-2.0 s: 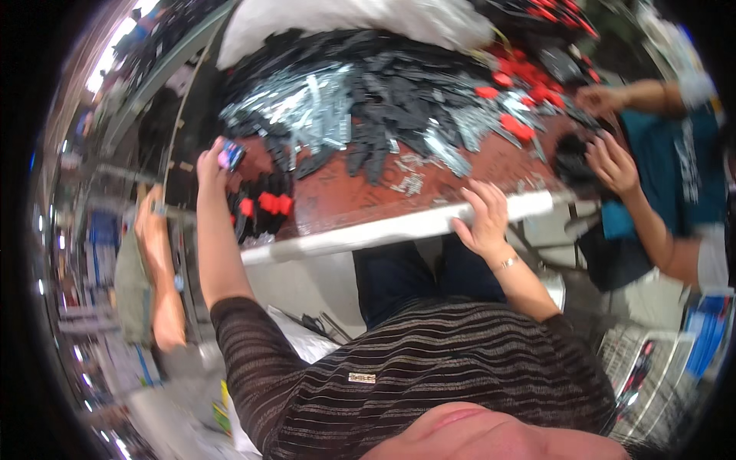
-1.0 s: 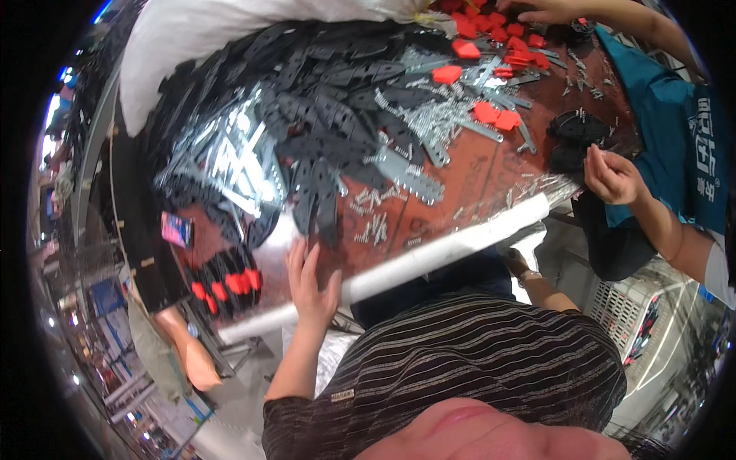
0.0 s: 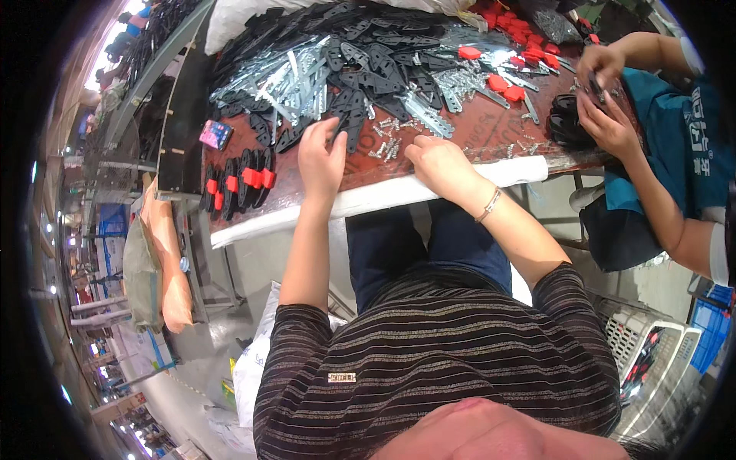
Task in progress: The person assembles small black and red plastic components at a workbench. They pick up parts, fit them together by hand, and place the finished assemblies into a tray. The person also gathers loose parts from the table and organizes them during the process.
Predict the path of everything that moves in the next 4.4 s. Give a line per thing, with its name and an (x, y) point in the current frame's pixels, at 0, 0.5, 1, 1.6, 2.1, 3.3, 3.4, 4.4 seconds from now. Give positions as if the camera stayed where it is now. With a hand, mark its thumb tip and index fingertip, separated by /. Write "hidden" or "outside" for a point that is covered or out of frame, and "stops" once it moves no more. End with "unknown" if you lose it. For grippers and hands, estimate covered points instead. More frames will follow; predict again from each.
black oval plastic housing: (353, 129) (344, 110) (415, 132) (434, 133) (434, 111) (435, 136) (436, 129) (446, 146)
red plastic clip: (514, 93) (514, 93) (514, 93) (514, 93) (509, 95) (455, 136) (455, 132) (468, 155)
small metal spring: hidden (424, 147) (431, 136) (443, 134) (446, 117) hidden hidden hidden
left hand: (344, 136)/(335, 123) (350, 123)/(339, 112) (413, 142)/(411, 130) (434, 144)/(427, 129) (436, 121)/(434, 109) (433, 135)/(430, 118) (434, 133)/(433, 116) (451, 154)/(444, 128)
right hand: (419, 162)/(417, 161) (426, 154)/(427, 146) (440, 140)/(439, 136) (446, 143)/(450, 140) (509, 100)/(513, 81) (453, 153)/(457, 143) (455, 151)/(459, 140) (480, 153)/(475, 147)

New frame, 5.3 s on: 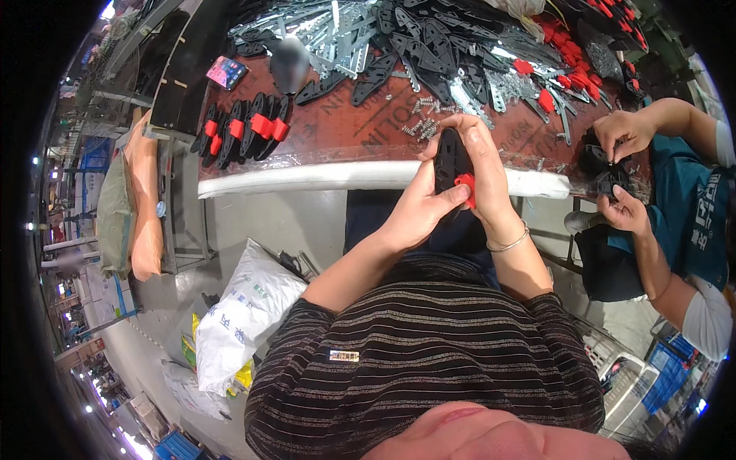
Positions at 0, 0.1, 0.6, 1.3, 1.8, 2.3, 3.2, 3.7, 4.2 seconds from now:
black oval plastic housing: (451, 167) (452, 166) (454, 159) (303, 111) (303, 120) (303, 130) stops
red plastic clip: (465, 189) (465, 189) (455, 172) (308, 130) stops
black oval plastic housing: hidden hidden hidden hidden (375, 69) (421, 109) (458, 132) (435, 107) (449, 111)
red plastic clip: (546, 101) (546, 101) (546, 101) (546, 101) (546, 101) (546, 101) (546, 101) (543, 102) (490, 117)
small metal spring: hidden hidden hidden hidden hidden (499, 135) (465, 134) (443, 109) (461, 116)
left hand: (467, 185)/(460, 146) (467, 184)/(464, 150) (459, 178)/(454, 143) (306, 129)/(290, 110) (379, 90)/(365, 68) (417, 104)/(421, 92) (456, 144)/(455, 127) (433, 112)/(433, 94) (454, 126)/(446, 100)
right hand: (469, 128)/(445, 126) (469, 128)/(444, 127) (470, 120)/(449, 140) (498, 148)/(497, 142) (489, 146)/(494, 139) (499, 139)/(501, 135) (471, 140)/(473, 134) (542, 112)/(547, 93) (489, 112)/(491, 113)

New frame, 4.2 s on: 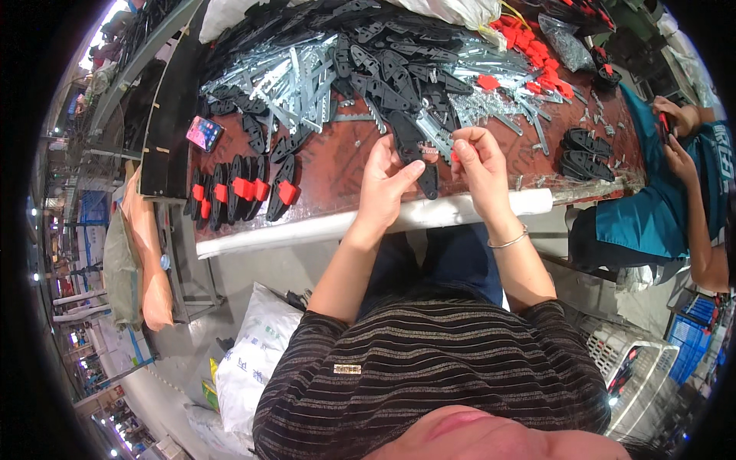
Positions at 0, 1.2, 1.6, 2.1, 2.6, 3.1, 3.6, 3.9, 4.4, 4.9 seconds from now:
black oval plastic housing: (414, 152) (443, 182) (434, 183) (439, 184) (399, 165) (271, 175) (273, 184) stops
red plastic clip: (458, 147) (463, 196) (450, 202) (448, 205) (407, 183) (278, 184) stops
small metal spring: hidden hidden hidden hidden hidden hidden (480, 167) (461, 167) (458, 166) (465, 162)
left hand: (423, 163)/(412, 137) (449, 190)/(442, 154) (441, 197)/(427, 153) (448, 206)/(425, 159) (403, 190)/(380, 153) (272, 184)/(251, 170) (433, 190)/(429, 159) (456, 173)/(455, 165) (440, 167)/(438, 160) (407, 90)/(369, 71)
right hand: (456, 142)/(459, 141) (471, 150)/(457, 120) (453, 158)/(438, 133) (464, 157)/(442, 145) (459, 156)/(454, 138) (539, 171)/(544, 171) (488, 158)/(488, 148) (468, 165)/(478, 152) (466, 164)/(474, 149) (471, 163)/(471, 160)

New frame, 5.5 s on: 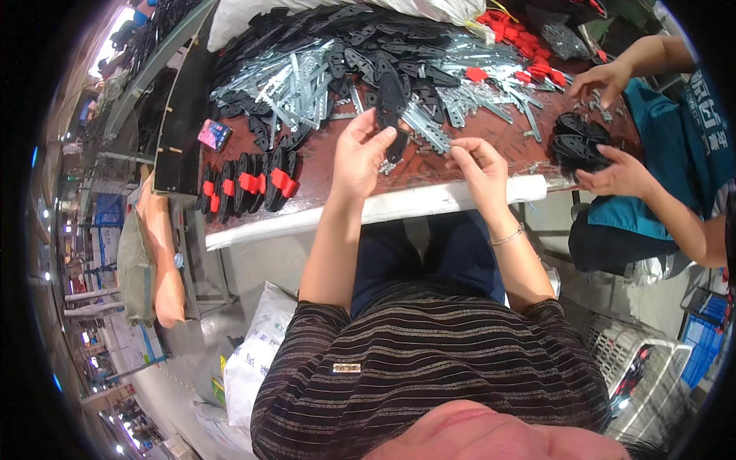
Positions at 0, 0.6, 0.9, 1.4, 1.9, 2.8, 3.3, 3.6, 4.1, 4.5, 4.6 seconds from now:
black oval plastic housing: (391, 113) (440, 137) (451, 137) (436, 118) (415, 121) (420, 149) (415, 160) (407, 162) (430, 173) (421, 182) (419, 168)
red plastic clip: (475, 74) (475, 74) (475, 74) (478, 78) (467, 106) (450, 153) (436, 157) (424, 164) (445, 198) (440, 191) (440, 178)
small metal spring: (449, 148) (452, 139) (462, 138) hidden hidden (430, 146) hidden hidden hidden hidden hidden
left hand: (392, 130)/(395, 111) (442, 156)/(437, 129) (452, 155)/(448, 128) (443, 136)/(439, 109) (420, 123)/(414, 106) (429, 152)/(416, 130) (419, 159)/(411, 140) (415, 163)/(402, 140) (443, 192)/(436, 153) (441, 202)/(419, 153) (434, 194)/(419, 153)
right hand: (456, 149)/(452, 143) (459, 148)/(460, 145) (464, 147)/(466, 145) (486, 80)/(490, 72) (471, 113)/(476, 102) (445, 157)/(448, 140) (435, 164)/(431, 152) (431, 172)/(427, 156) (443, 149)/(430, 115) (421, 145)/(406, 135) (425, 146)/(414, 131)

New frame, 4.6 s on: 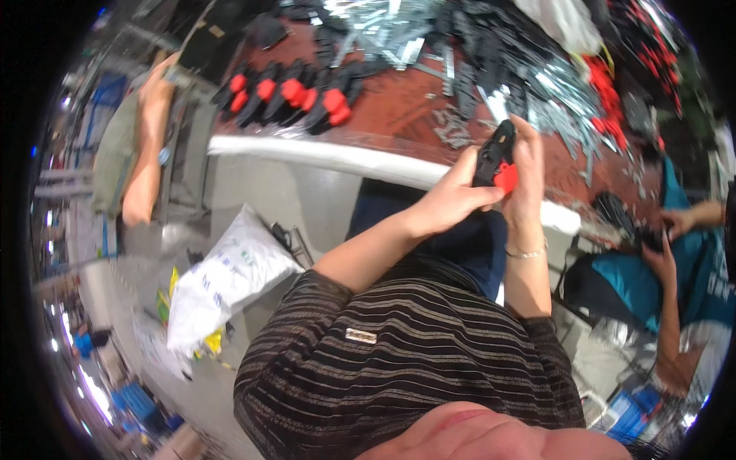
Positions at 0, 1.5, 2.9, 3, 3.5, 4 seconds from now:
black oval plastic housing: (493, 159) (399, 126) (399, 134) (404, 132) (441, 127) (489, 146)
red plastic clip: (506, 177) (431, 148) (427, 155) (432, 151) (471, 152) (507, 172)
small metal spring: hidden (415, 137) (413, 147) (419, 145) (450, 137) hidden
left hand: (499, 190)/(495, 144) (412, 145)/(411, 131) (407, 145)/(412, 142) (409, 146)/(414, 142) (447, 144)/(454, 136) (484, 161)/(491, 159)
right hand: (513, 143)/(503, 123) (429, 153)/(433, 152) (424, 162)/(435, 159) (425, 161)/(432, 162) (460, 158)/(469, 160) (512, 142)/(517, 117)

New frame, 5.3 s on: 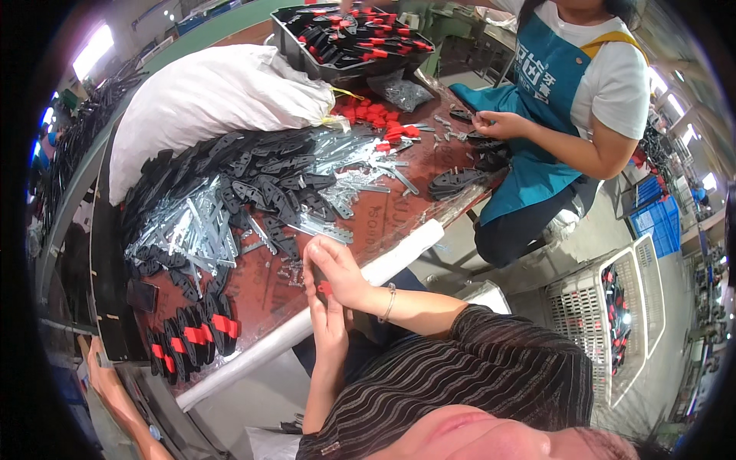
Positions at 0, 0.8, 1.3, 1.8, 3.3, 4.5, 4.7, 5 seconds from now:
black oval plastic housing: hidden hidden hidden (237, 333) (225, 343) (222, 293) (246, 267) (278, 239)
red plastic clip: (233, 329) hidden hidden hidden (228, 346) (227, 287) hidden hidden
black oval plastic housing: (220, 322) (220, 322) (227, 327) (234, 332) (219, 341) (216, 294) (241, 270) (274, 242)
red plastic clip: (222, 323) (222, 323) hidden hidden (221, 341) (214, 285) hidden hidden
black oval plastic housing: (320, 282) (235, 341) (227, 332) (231, 333) (213, 341) (210, 294) (235, 272) (269, 245)
red plastic clip: (325, 289) (242, 330) (231, 321) (236, 320) (215, 337) (205, 284) (236, 265) (272, 237)
stack of black and red assemblies: (195, 335) (195, 335) (195, 335) (198, 336) (199, 340) (197, 295) (223, 275) (260, 251)
left hand: (331, 294)/(302, 268) (251, 356)/(229, 345) (212, 379)/(198, 377) (216, 350)/(191, 347) (208, 347)/(201, 339) (209, 311)/(209, 291) (253, 281)/(235, 255) (291, 253)/(265, 223)
right hand: (311, 250)/(307, 264) (251, 338)/(219, 328) (242, 325)/(210, 323) (243, 319)/(213, 322) (227, 334)/(206, 336) (199, 277)/(202, 247) (225, 280)/(225, 240) (264, 256)/(256, 216)

